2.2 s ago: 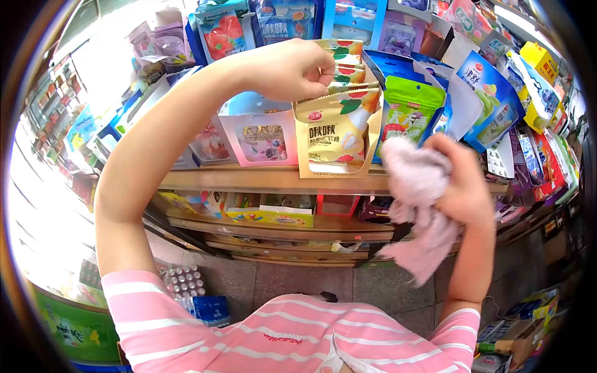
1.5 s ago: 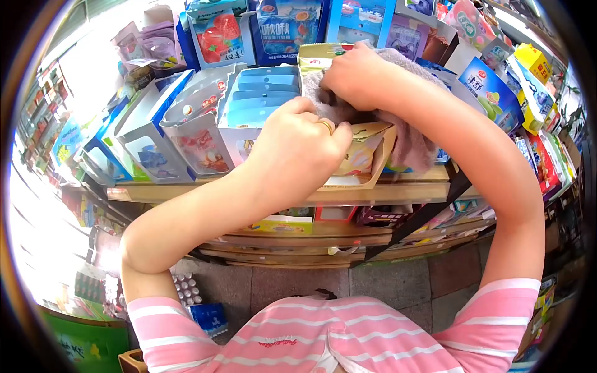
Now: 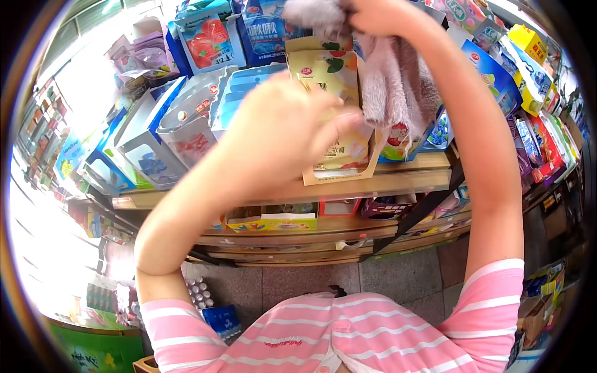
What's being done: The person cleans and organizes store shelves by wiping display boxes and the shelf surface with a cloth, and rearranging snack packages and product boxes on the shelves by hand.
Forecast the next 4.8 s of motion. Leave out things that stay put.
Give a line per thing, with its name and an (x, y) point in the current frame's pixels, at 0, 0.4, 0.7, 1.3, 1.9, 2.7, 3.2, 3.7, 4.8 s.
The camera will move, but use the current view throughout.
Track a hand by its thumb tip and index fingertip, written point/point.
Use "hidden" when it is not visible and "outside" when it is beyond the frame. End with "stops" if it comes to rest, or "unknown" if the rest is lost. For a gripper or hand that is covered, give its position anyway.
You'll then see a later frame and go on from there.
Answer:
pink cleaning cloth: (387, 70) (416, 65) (414, 67) (412, 70) (325, 84) (439, 92) (436, 84) (324, 71) (413, 80)
bunch of yellow candy pouches: (343, 140) (330, 105) (330, 107) (335, 121) (345, 132) (331, 106) (340, 124) (346, 133) (330, 106)
left hand: (340, 116)/(330, 103) (293, 53)/(295, 47) (298, 52)/(299, 49) (338, 93)/(325, 83) (320, 131)/(320, 126) (311, 52)/(310, 40) (339, 94)/(327, 90) (331, 128)/(313, 130) (288, 50)/(285, 42)
right hand: (352, 14)/outside (403, 10)/outside (401, 14)/(394, 9) (388, 12)/(377, 6) (339, 66)/(334, 62) (404, 18)/(410, 15) (360, 30)/(359, 27) (338, 55)/(333, 51) (361, 20)/(351, 17)

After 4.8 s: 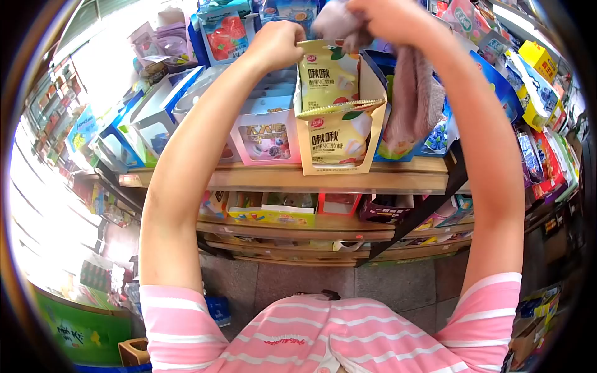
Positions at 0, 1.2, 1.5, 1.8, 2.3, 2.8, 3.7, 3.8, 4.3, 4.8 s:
pink cleaning cloth: (412, 84) (402, 102) (417, 87) (413, 90) (414, 89) (411, 83) (401, 98) (400, 85) (411, 77) (408, 71)
bunch of yellow candy pouches: (334, 104) (347, 130) (338, 115) (336, 115) (339, 114) (340, 116) (340, 121) (342, 121) (339, 115) (342, 116)
left hand: (300, 50)/(298, 42) (331, 122)/(322, 116) (318, 66)/(311, 58) (303, 65)/(304, 59) (307, 69)/(304, 63) (306, 75)/(307, 71) (310, 100)/(308, 99) (314, 97)/(310, 95) (310, 68)/(309, 61) (313, 81)/(311, 79)
right hand: (367, 26)/(358, 23) (341, 34)/(341, 33) (377, 11)/(378, 7) (366, 20)/(377, 13) (375, 18)/(377, 14) (360, 18)/(359, 17) (344, 37)/(345, 34) (357, 26)/(360, 23) (376, 17)/(372, 15) (360, 23)/(356, 21)

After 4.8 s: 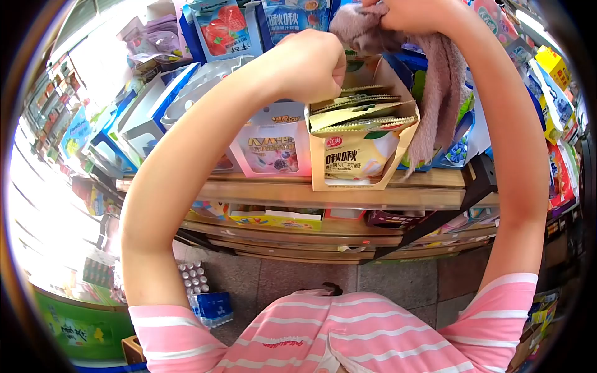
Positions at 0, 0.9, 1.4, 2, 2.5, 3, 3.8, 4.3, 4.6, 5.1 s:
pink cleaning cloth: (438, 79) (430, 89) (424, 107) (430, 82) (498, 147) (450, 197) (422, 196) (418, 196) (434, 206) (429, 206)
yellow candy display box: (360, 131) (360, 131) (360, 131) (360, 131) (360, 131) (360, 131) (362, 163) (348, 155) (347, 171) (290, 208)
bunch of yellow candy pouches: (359, 126) (353, 122) (355, 131) (357, 129) (354, 131) (368, 151) (362, 172) (348, 168) (347, 183) (298, 216)
left hand: (327, 84)/(324, 81) (326, 48)/(323, 39) (324, 93)/(315, 91) (330, 79)/(323, 76) (354, 82)/(350, 64) (338, 177)/(305, 139) (317, 206)/(314, 183) (328, 207)/(321, 189) (319, 231)/(314, 208) (254, 286)/(260, 249)
right hand: (385, 17)/(379, 14) (392, 14)/(395, 12) (349, 48)/(340, 42) (388, 8)/(396, 2) (527, 109)/(536, 74) (467, 178)/(481, 156) (431, 185)/(446, 158) (422, 194)/(434, 164) (450, 197)/(466, 170) (442, 192)/(456, 170)

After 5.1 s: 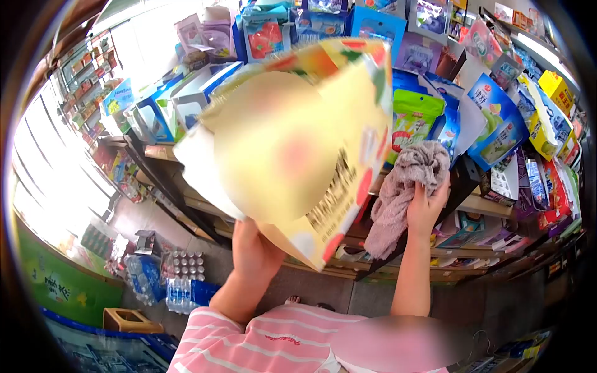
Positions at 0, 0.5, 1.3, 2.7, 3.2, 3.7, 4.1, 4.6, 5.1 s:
pink cleaning cloth: (409, 186) (350, 155) (326, 163) (375, 272) (379, 265) (396, 235) (388, 209) (435, 225) (464, 149)
yellow candy display box: (294, 149) (157, 133) (165, 124) (374, 156) (354, 153) (347, 134) (357, 119) (349, 113) (349, 116)
bunch of yellow candy pouches: (298, 159) hidden hidden (392, 157) (352, 166) (347, 146) (357, 128) (351, 117) (349, 124)
left hand: (255, 211)/(266, 186) (143, 204)/(142, 192) (148, 196)/(144, 179) (321, 217)/(302, 174) (326, 214)/(323, 196) (334, 182)/(293, 145) (367, 172)/(346, 136) (382, 157)/(372, 115) (407, 189)/(416, 156)
right hand: (419, 173)/(433, 158) (357, 160)/(359, 141) (337, 126)/(340, 122) (360, 244)/(370, 223) (358, 235)/(376, 187) (373, 207)/(385, 172) (383, 193)/(396, 179) (449, 216)/(456, 207) (476, 128)/(492, 120)

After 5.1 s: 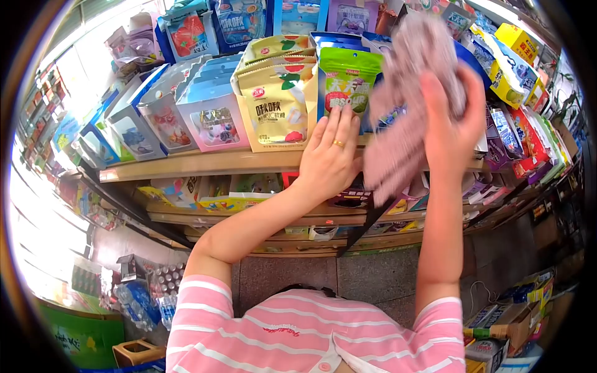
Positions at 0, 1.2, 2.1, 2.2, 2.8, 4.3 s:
pink cleaning cloth: (412, 103) (411, 38) (369, 32) (382, 32) (372, 31) (376, 30)
green sour candy pouch: (348, 86) (343, 94) (352, 86) (357, 88) (355, 80) (341, 75)
left hand: (358, 159)/(361, 122) (361, 158)/(361, 138) (355, 99)/(346, 84) (357, 87)/(348, 66) (352, 94)/(348, 84) (350, 95)/(347, 86)
right hand: (422, 76)/(443, 65) outside outside outside (333, 53)/(329, 51) (330, 46)/(326, 46)

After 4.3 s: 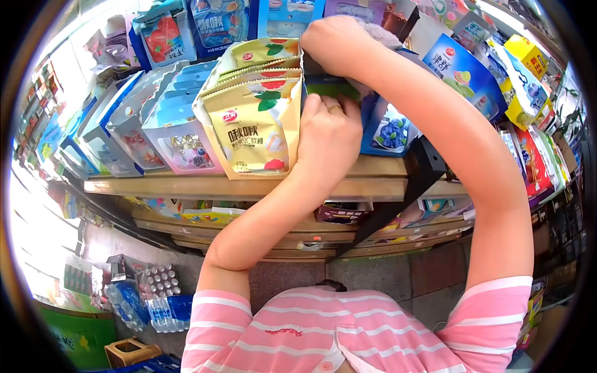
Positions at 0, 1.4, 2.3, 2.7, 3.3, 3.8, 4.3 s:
pink cleaning cloth: (381, 35) (478, 110) (362, 98) (379, 102) (425, 77) (382, 127) (462, 119)
green sour candy pouch: (334, 90) (340, 112) (339, 129) (346, 129) (343, 126) (342, 134) (340, 117)
left hand: (343, 116)/(340, 105) (344, 95)/(338, 58) (319, 117)/(329, 112) (322, 116)/(331, 112) (323, 93)/(318, 79) (316, 101)/(309, 89) (333, 82)/(307, 66)
right hand: (324, 54)/(319, 53) (489, 69)/(471, 28) (326, 53)/(324, 43) (340, 93)/(312, 73) (379, 28)/(363, 7) (349, 120)/(328, 82) (453, 69)/(458, 24)

